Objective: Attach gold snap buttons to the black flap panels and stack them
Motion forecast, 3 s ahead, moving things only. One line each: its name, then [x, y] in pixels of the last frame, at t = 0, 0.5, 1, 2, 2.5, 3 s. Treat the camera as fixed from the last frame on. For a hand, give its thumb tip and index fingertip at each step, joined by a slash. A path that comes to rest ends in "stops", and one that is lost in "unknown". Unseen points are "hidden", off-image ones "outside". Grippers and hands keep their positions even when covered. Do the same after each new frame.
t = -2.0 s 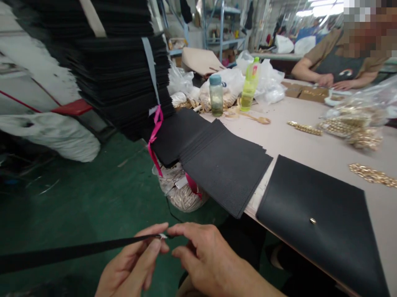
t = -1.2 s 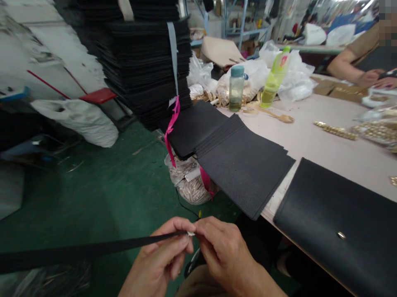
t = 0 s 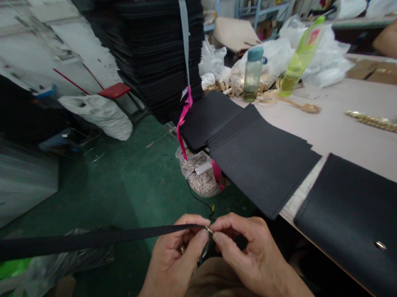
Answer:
black strap with white tape: [105, 238] [106, 236] [104, 231] [104, 235] [106, 232] [108, 230]
bunch of gold snap backs: [182, 249] [184, 249] [182, 243] [181, 237] [183, 238] [186, 237]
left hand: [205, 231]/[210, 228] [205, 234]/[195, 218] [202, 231]/[192, 216] [199, 228]/[189, 211] [203, 229]/[191, 211] [207, 227]/[193, 209]
right hand: [218, 235]/[210, 241] [217, 229]/[212, 243] [215, 229]/[209, 236] [230, 217]/[218, 212] [216, 232]/[207, 228] [220, 231]/[209, 230]

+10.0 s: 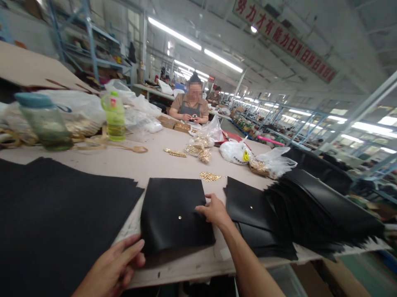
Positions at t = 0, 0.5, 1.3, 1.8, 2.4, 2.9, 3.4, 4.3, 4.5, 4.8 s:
black flap panel: [177, 210] [179, 211] [254, 205] [246, 207] [251, 215] [226, 206] stops
bunch of gold snap backs: hidden hidden hidden hidden [129, 269] [86, 288] hidden hidden hidden hidden
left hand: [147, 239]/[142, 235] [163, 226]/[154, 241] unknown
right hand: [198, 208]/[206, 197] [196, 213]/[207, 194] [272, 205]/[269, 197] [236, 177]/[238, 181] [237, 186]/[239, 188] [113, 286]/[99, 280] outside outside outside outside

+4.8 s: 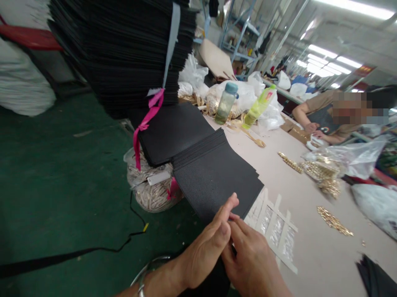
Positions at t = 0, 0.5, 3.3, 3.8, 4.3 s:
black flap panel: [218, 176] [217, 186] [274, 230] stops
gold snap button cap: hidden hidden hidden [310, 240] [290, 239]
left hand: [223, 222]/[233, 199] [185, 203]/[188, 203] unknown
right hand: [225, 235]/[218, 233] [219, 194]/[216, 195] [366, 241]/[360, 240] [300, 243]/[295, 243] [282, 241]/[279, 244]

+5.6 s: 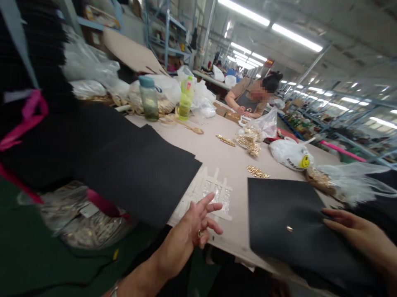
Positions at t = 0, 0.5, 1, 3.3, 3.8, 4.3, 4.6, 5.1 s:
black flap panel: [295, 227] [304, 222] stops
black flap panel: [149, 173] [149, 173] [149, 173] [226, 200] [223, 203] stops
gold snap button cap: [290, 229] [325, 239] stops
gold snap button cap: hidden hidden hidden hidden hidden hidden [240, 201] [225, 213]
bunch of gold snap backs: [200, 234] [196, 233] hidden hidden hidden [193, 225] [195, 224] [195, 222]
left hand: [192, 199]/[214, 194] [173, 203]/[204, 190] [138, 210]/[161, 204] [205, 226]/[224, 208] unknown
right hand: [325, 219]/[325, 214] [201, 239]/[194, 232] [176, 215]/[181, 217] unknown

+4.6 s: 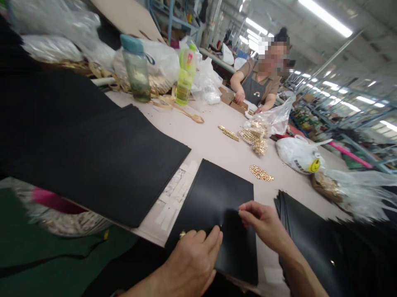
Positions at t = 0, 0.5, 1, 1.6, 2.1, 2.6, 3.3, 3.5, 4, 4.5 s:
black flap panel: [220, 216] [220, 216] [220, 216] [220, 216] [223, 211] [246, 218] [292, 230] stops
gold snap button cap: [239, 211] [221, 225] [221, 226] [221, 227] [225, 225] hidden hidden hidden hidden hidden
bunch of gold snap backs: [182, 235] [183, 233] [182, 235] [182, 235] [189, 246] [202, 267] hidden hidden hidden hidden
left hand: [219, 271]/[223, 235] [216, 268]/[223, 235] [216, 267]/[223, 234] [212, 265]/[223, 235] [212, 251]/[229, 240] [185, 205]/[219, 200] [174, 229]/[189, 215] [165, 235]/[182, 215] [152, 239]/[169, 209] [143, 241]/[160, 209]
right hand: [240, 210]/[238, 211] [222, 225]/[220, 228] [224, 226]/[222, 229] [224, 227]/[223, 229] [254, 219]/[256, 205] unknown

